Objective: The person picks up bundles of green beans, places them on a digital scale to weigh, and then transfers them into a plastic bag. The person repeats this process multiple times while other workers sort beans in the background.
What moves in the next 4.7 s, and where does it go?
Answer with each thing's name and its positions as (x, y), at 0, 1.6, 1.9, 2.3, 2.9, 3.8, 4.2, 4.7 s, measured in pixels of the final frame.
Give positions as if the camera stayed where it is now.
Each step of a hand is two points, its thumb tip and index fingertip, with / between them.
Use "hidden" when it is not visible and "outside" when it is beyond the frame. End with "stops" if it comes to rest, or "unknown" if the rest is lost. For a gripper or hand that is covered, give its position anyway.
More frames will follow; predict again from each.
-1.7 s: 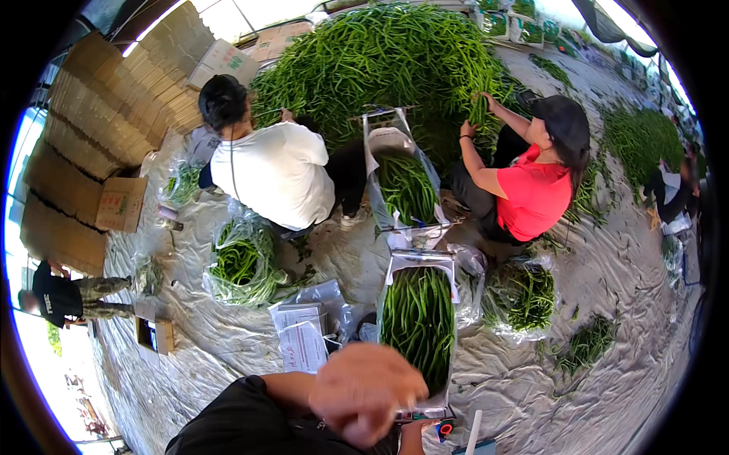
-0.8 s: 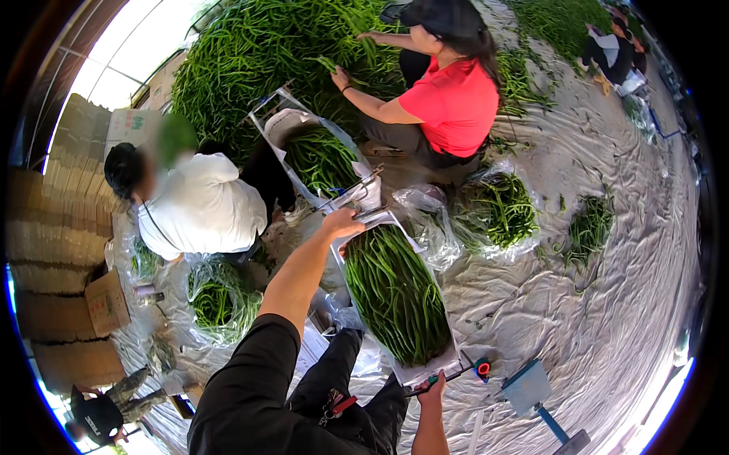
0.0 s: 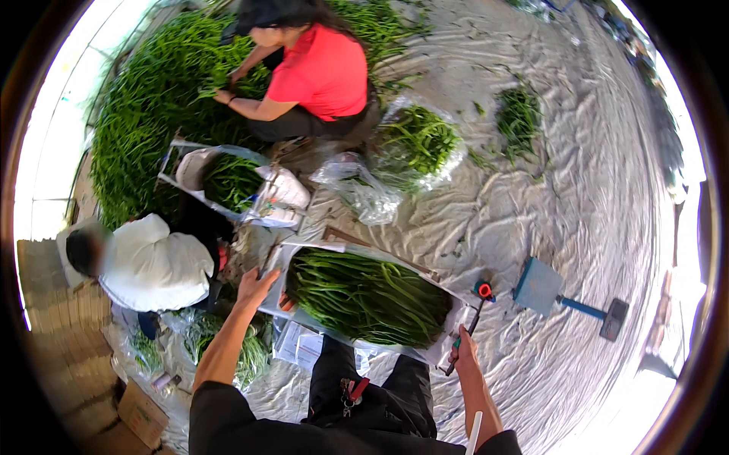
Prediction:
bag-lined metal frame full of green beans: (367, 299) (542, 344) (553, 323) (584, 302) (591, 288) (588, 288) (579, 297) (567, 294)
left hand: (275, 272)/(268, 274) (521, 250)/(500, 257) (563, 228)/(543, 228) (619, 228)/(603, 217) (619, 215)/(611, 210) (623, 229)/(616, 224) (614, 242)/(607, 239) (610, 242)/(604, 239)
right hand: (462, 325)/(458, 338) (533, 405)/(517, 409) (525, 409)/(510, 410) (522, 394)/(512, 392) (556, 370)/(548, 371) (562, 357)/(555, 358) (559, 360)/(553, 361) (551, 357)/(542, 359)

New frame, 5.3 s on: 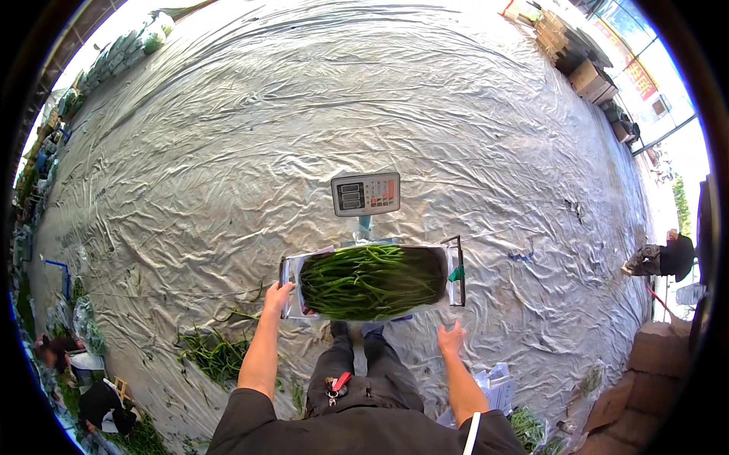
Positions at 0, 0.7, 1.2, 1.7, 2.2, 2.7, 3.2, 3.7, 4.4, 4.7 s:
bunch of green beans: hidden hidden hidden hidden (407, 281) (413, 281) (426, 271) (427, 358) (431, 388) (426, 384)
left hand: (290, 283)/(290, 286) (315, 319)/(310, 312) (401, 302)/(409, 273) (405, 290)/(411, 276) (406, 290)/(411, 277) (412, 289)/(413, 276) (429, 283)/(428, 268) (433, 372)/(433, 358) (403, 352)/(393, 328) (329, 300)/(332, 274)
right hand: (441, 326)/(459, 321) (412, 363)/(416, 361) (404, 411)/(403, 412) (382, 401)/(381, 401) (390, 408)/(391, 408) (385, 409)/(385, 408) (394, 403)/(394, 402) (414, 392)/(436, 378) (415, 401)/(421, 396) (411, 400)/(417, 393)

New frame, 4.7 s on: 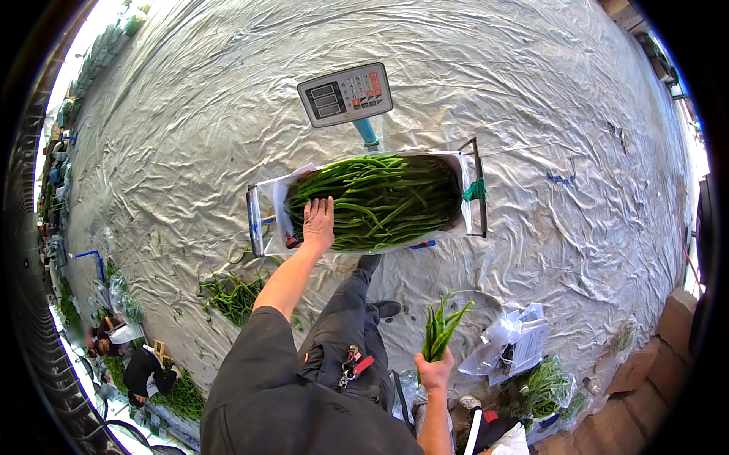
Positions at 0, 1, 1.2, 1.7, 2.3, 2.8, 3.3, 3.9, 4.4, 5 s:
bunch of green beans: (437, 336) (414, 320) (408, 320) (402, 321) (402, 329) (392, 340) (424, 384) (400, 406) (386, 407) (389, 408)
bunch of green beans: hidden (337, 222) (341, 219) (341, 213) (334, 165) (392, 242) (418, 342) hidden hidden hidden
left hand: (328, 228)/(327, 197) (330, 229)/(330, 211) (330, 230)/(331, 210) (322, 225)/(327, 207) (331, 187)/(326, 169) (373, 262)/(375, 245) (413, 348)/(407, 355) (411, 396)/(404, 401) (395, 393)/(397, 407) (394, 397)/(394, 411)
right hand: (417, 354)/(426, 346) (396, 338)/(407, 333) (392, 338)/(403, 333) (388, 340)/(398, 333) (377, 345)/(382, 342) (385, 351)/(393, 346) (424, 378)/(435, 376) (404, 397)/(413, 399) (392, 412)/(402, 407) (392, 416)/(399, 405)

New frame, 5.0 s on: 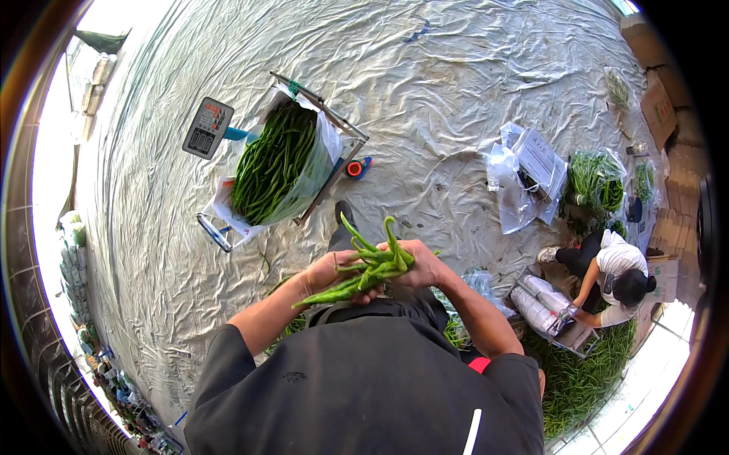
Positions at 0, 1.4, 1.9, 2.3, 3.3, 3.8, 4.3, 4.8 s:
bunch of green beans: (374, 268) (398, 213) (404, 211) (380, 198) (446, 235) (487, 303) (536, 299) (570, 300)
left hand: (361, 252)/(385, 270) (386, 204)/(372, 215) (389, 205)/(378, 205) (366, 181)/(365, 182) (453, 228)/(444, 228) (497, 301)/(489, 295) (546, 295)/(532, 298) (580, 287)/(572, 295)
right hand: (389, 277)/(382, 260) (395, 216)/(395, 206) (398, 204)/(386, 203) (356, 184)/(349, 189) (438, 228)/(436, 225) (490, 298)/(488, 293) (544, 299)/(544, 293) (576, 296)/(574, 297)

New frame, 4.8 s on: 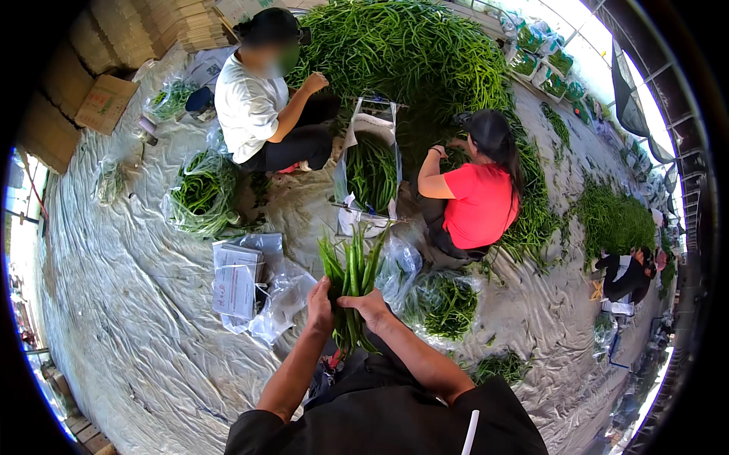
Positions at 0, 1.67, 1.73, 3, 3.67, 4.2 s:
bunch of green beans: (350, 290) (375, 167) (375, 169) (359, 158) (348, 168) (348, 174)
left hand: (325, 277)/(341, 275) (365, 160)/(370, 167) (363, 162)/(368, 170) (360, 150)/(355, 156) (348, 174)/(335, 174) (357, 183)/(333, 175)
right hand: (341, 301)/(342, 285) (364, 174)/(368, 172) (365, 174)/(369, 174) (354, 162)/(363, 163) (346, 151)/(357, 154) (341, 151)/(352, 143)

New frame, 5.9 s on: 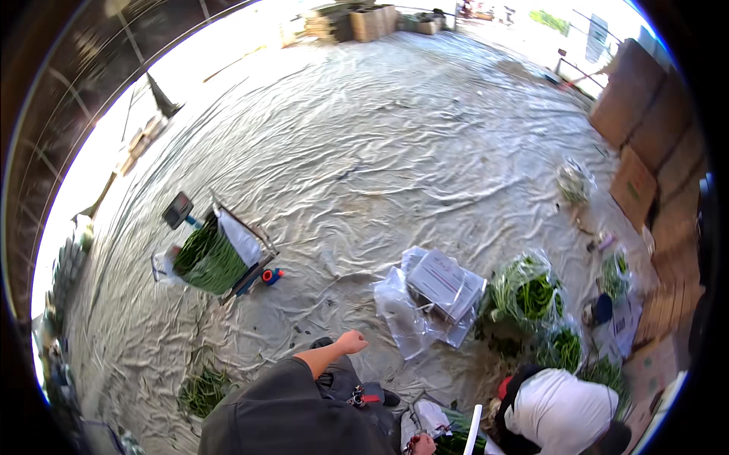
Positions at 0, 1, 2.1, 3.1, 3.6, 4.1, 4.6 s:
left hand: (364, 344)/(360, 343) (260, 312)/(264, 317) (215, 241)/(214, 230) (215, 245)/(214, 242) (220, 243)/(218, 238) (221, 237)/(220, 232) (218, 233)/(218, 229)
right hand: (421, 436)/(419, 438) (365, 322)/(367, 325) (274, 341)/(277, 347) (240, 346)/(243, 351) (236, 335)/(242, 341) (235, 335)/(238, 340) (234, 328)/(238, 334)

